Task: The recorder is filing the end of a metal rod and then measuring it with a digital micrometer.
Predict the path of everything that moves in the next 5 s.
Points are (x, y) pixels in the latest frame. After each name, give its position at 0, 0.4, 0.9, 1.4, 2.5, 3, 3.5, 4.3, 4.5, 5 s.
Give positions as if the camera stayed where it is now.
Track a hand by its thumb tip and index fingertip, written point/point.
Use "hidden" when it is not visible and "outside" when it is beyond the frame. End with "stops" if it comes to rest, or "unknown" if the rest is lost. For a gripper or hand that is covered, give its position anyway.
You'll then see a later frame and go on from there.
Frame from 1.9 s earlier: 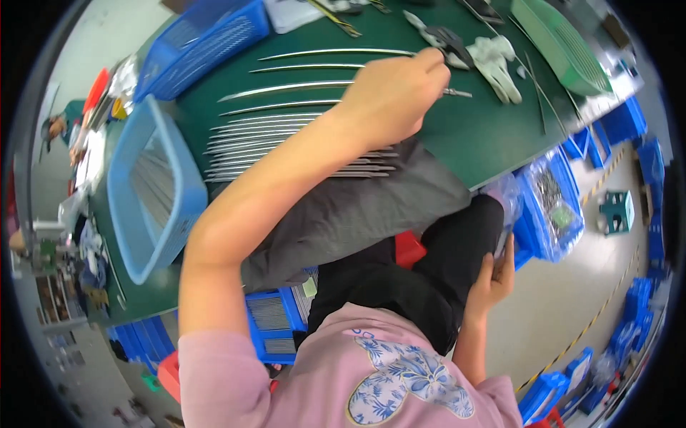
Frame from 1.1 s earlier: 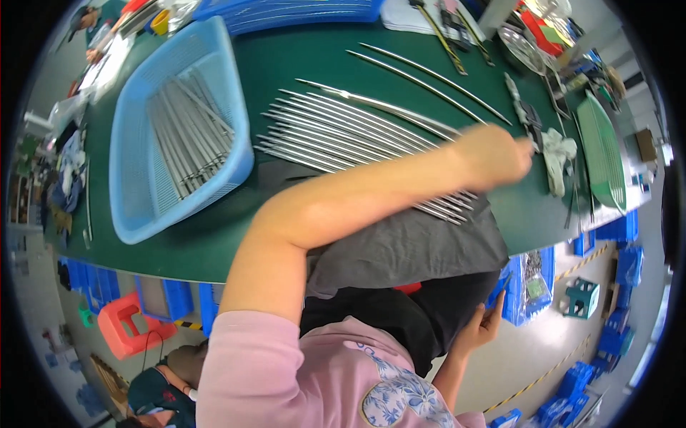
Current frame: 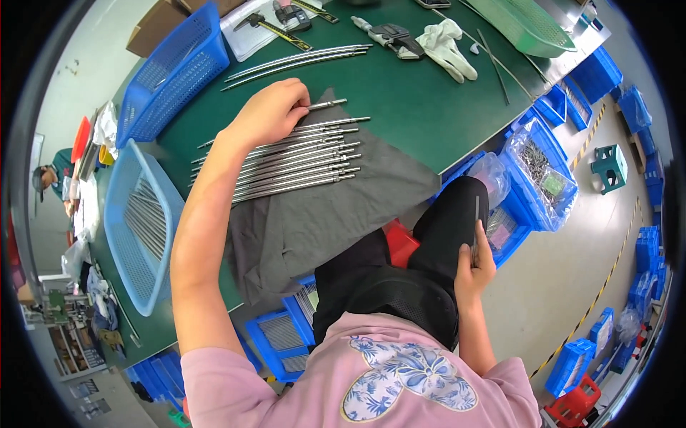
steel rod with collar: (270, 118) (258, 121) (321, 225) (323, 223) stops
flat metal hand file: (477, 223) (467, 223) (412, 221) (406, 224) (401, 215) (400, 222) (411, 236) (394, 193) (405, 225) (400, 208)
left hand: (301, 110)/(301, 105) (288, 119)/(298, 110) (357, 215)/(362, 207) (371, 210)/(378, 198) (373, 212)/(373, 207) (371, 212)/(372, 206) (370, 208)/(374, 198) (374, 206)/(373, 201) (375, 209)/(374, 205) (375, 209)/(371, 207)
right hand: (465, 247)/(478, 221) (462, 253)/(472, 225) (420, 259)/(416, 225) (415, 261)/(409, 229) (401, 250)/(392, 211) (398, 250)/(393, 213) (411, 272)/(410, 237) (411, 252)/(398, 204) (412, 269)/(404, 222) (417, 260)/(403, 221)

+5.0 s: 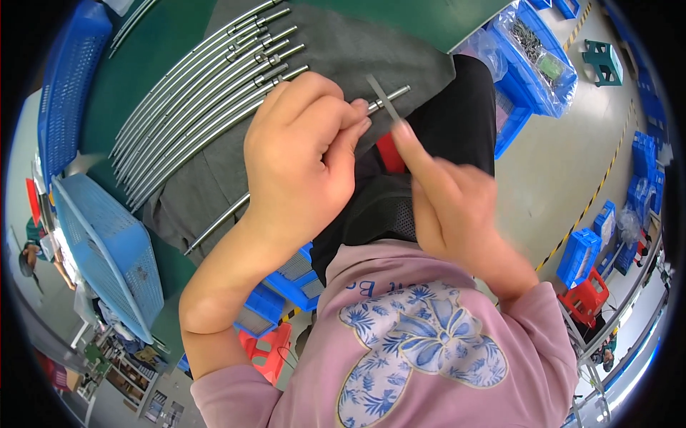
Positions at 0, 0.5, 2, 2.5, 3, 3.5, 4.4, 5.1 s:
flat metal hand file: (392, 112) (378, 87) (418, 136) (401, 137) (432, 112) (398, 118) (387, 109) (414, 129)
right hand: (428, 179)/(401, 132) (406, 166)/(387, 115) (430, 195)/(421, 146) (422, 197)/(401, 149) (439, 181)/(426, 122) (429, 184)/(405, 131) (414, 171)/(386, 124) (426, 187)/(414, 140)

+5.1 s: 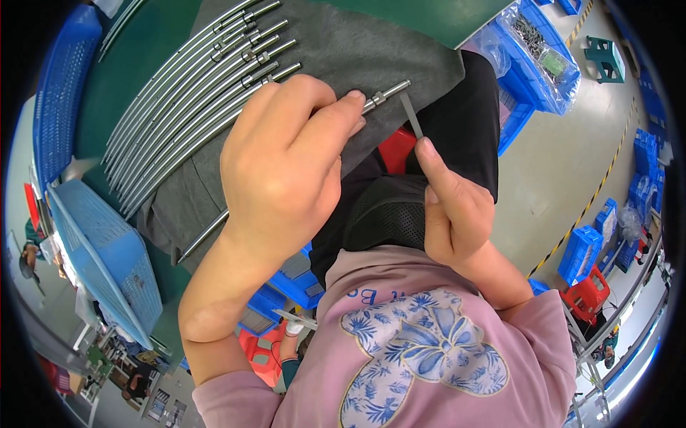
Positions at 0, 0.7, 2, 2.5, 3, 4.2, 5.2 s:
flat metal hand file: (416, 128) (422, 13) (400, 118) (404, 128) (391, 109) (429, 166) (417, 142)
left hand: (340, 130)/(357, 101) (345, 119)/(359, 98) (357, 132)/(361, 117) (359, 133)/(358, 129) (356, 132)/(357, 128) (348, 129)/(348, 118) (334, 121)/(337, 99)
right hand: (428, 189)/(416, 141) (399, 77)/(422, 23) (418, 173)/(393, 124) (430, 187)/(403, 135) (417, 173)/(390, 126) (420, 198)/(417, 162) (421, 186)/(417, 145)

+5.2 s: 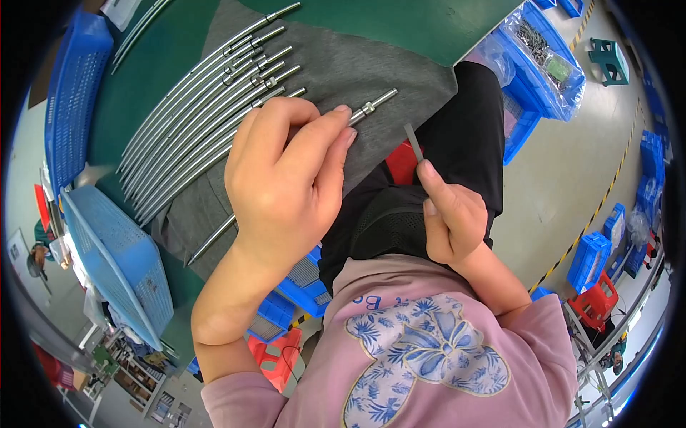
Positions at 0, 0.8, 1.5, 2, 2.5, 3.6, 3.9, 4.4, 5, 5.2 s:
steel rod with collar: (286, 168) (298, 179) stops
flat metal hand file: (419, 155) (400, 131) (397, 120) (396, 117) (396, 119) (393, 118) (407, 151) (401, 138) (394, 131) (394, 139)
left hand: (338, 137)/(340, 117) (360, 147)/(358, 141) (362, 143)/(358, 142) (364, 146)/(358, 147) (359, 143)/(350, 146) (358, 145)/(351, 144) (359, 149)/(353, 148) (358, 146)/(351, 145) (354, 141)/(347, 140) (351, 144)/(343, 140)
right hand: (425, 198)/(418, 159) (421, 198)/(396, 142) (450, 196)/(409, 142) (428, 193)/(396, 139) (408, 184)/(387, 140) (412, 183)/(391, 136) (417, 201)/(399, 154) (415, 187)/(397, 146) (404, 175)/(387, 133) (404, 179)/(386, 140)

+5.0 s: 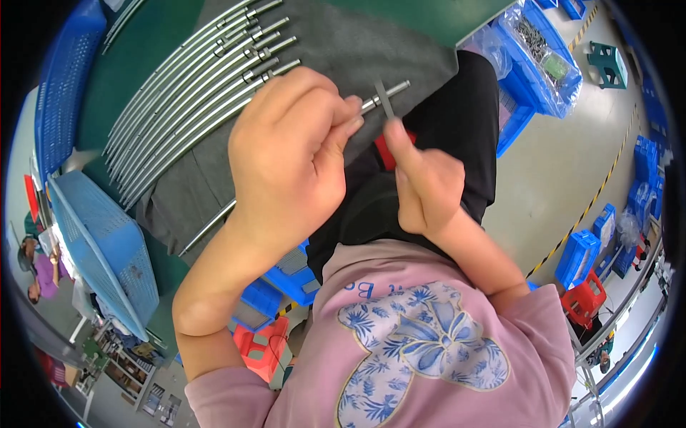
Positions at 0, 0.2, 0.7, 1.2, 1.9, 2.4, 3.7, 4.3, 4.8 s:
steel rod with collar: (289, 159) (289, 161) (287, 161) (289, 160) (289, 155) (286, 162) (295, 175) (285, 164) (290, 169)
flat metal hand file: (389, 113) (389, 122) (385, 107) (374, 76) (419, 143) (404, 127) (398, 92) (392, 83) (390, 88)
left hand: (348, 122)/(340, 119) (344, 124)/(337, 119) (346, 123)/(335, 121) (347, 123)/(336, 124) (342, 121)/(341, 107) (343, 128)/(342, 115) (383, 121)/(376, 126) (364, 115)/(362, 114) (364, 123)/(358, 120)
right hand: (398, 160)/(382, 115) (398, 164)/(381, 122) (400, 161)/(381, 118) (392, 145)/(369, 96) (426, 187)/(421, 147) (428, 186)/(410, 136) (434, 148)/(405, 102) (434, 155)/(397, 96) (448, 164)/(402, 108)

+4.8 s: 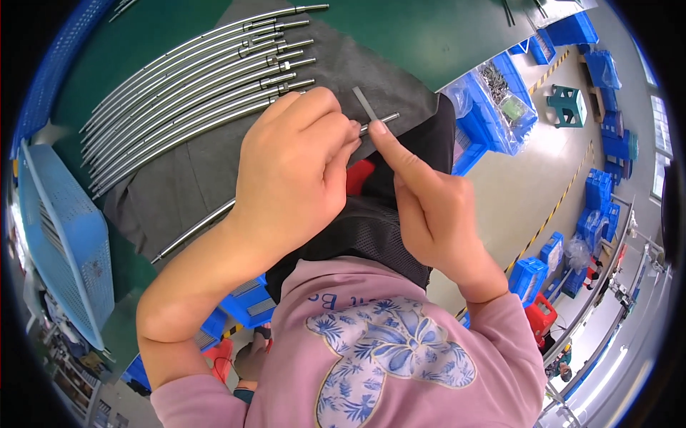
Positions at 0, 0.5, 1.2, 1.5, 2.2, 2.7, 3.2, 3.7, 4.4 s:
steel rod with collar: (274, 179) (272, 172) (277, 170) (276, 169) (284, 184) (289, 193) (289, 197) (90, 163) (229, 193)
flat metal hand file: (373, 118) (430, 166) (428, 73) (411, 82) (422, 107) (426, 129) (452, 108) (326, 137) (390, 128)
left hand: (348, 145)/(346, 141) (333, 140)/(330, 136) (328, 144)/(329, 136) (327, 143)/(328, 134) (344, 169)/(349, 158) (352, 173)/(356, 166) (362, 180)/(364, 178) unknown
right hand: (413, 188)/(383, 136) (433, 212)/(429, 172) (393, 104)/(410, 70) (388, 124)/(390, 97) (387, 149)/(397, 135) (405, 123)/(417, 114) (418, 168)/(414, 160) (338, 206)/(313, 188) (386, 202)/(366, 198)

